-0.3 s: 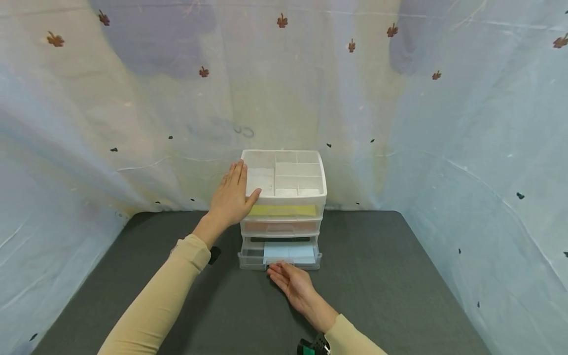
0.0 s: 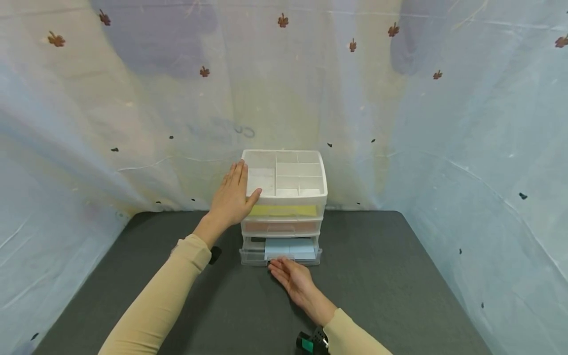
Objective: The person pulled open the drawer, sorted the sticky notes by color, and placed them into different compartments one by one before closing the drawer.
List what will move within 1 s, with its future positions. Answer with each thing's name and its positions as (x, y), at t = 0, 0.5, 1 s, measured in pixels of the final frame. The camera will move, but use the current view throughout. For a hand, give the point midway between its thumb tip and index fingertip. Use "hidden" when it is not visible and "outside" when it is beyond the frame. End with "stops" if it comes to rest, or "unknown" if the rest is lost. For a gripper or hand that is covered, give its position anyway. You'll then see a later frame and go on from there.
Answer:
right hand: (276, 259) (276, 253) (276, 247)

